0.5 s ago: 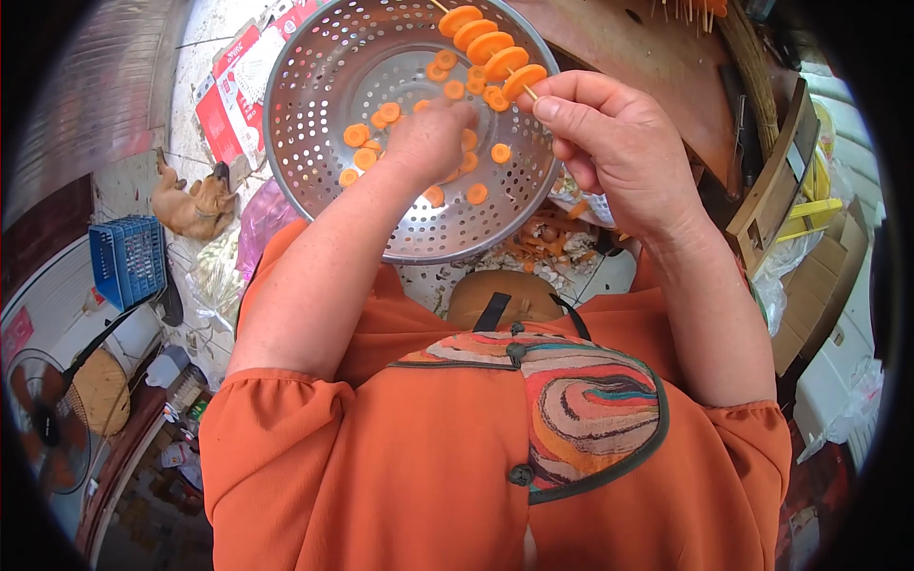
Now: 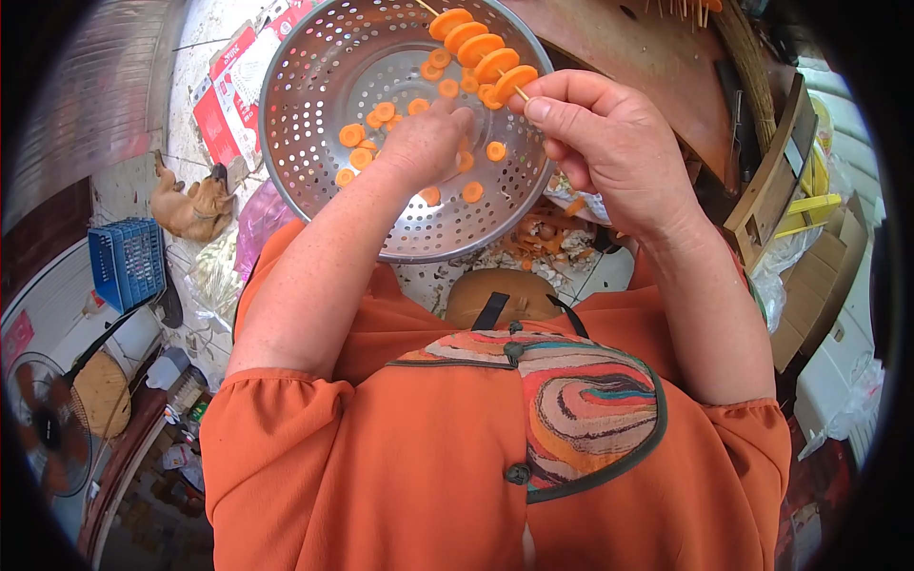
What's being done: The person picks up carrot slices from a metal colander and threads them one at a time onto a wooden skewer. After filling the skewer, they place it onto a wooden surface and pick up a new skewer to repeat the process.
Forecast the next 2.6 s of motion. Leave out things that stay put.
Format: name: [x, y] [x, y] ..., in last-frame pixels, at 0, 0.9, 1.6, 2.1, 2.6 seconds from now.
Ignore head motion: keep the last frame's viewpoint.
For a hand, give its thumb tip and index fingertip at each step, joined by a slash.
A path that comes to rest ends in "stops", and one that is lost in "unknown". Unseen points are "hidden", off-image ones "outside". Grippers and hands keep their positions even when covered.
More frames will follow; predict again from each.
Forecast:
wooden skewer with carrot slices: [480, 49] [447, 80] [471, 50] [478, 41] [469, 59]
round carrot slice: hidden [322, 6] [427, 7] [432, 7] [425, 25]
left hand: [449, 147]/[459, 132] [316, 16]/[318, 11] [395, 12]/[400, 4] [398, 34]/[396, 29] [432, 175]/[439, 159]
right hand: [528, 98]/[514, 102] [509, 130]/[505, 142] [524, 106]/[516, 119] [528, 96]/[519, 107] [522, 109]/[513, 123]

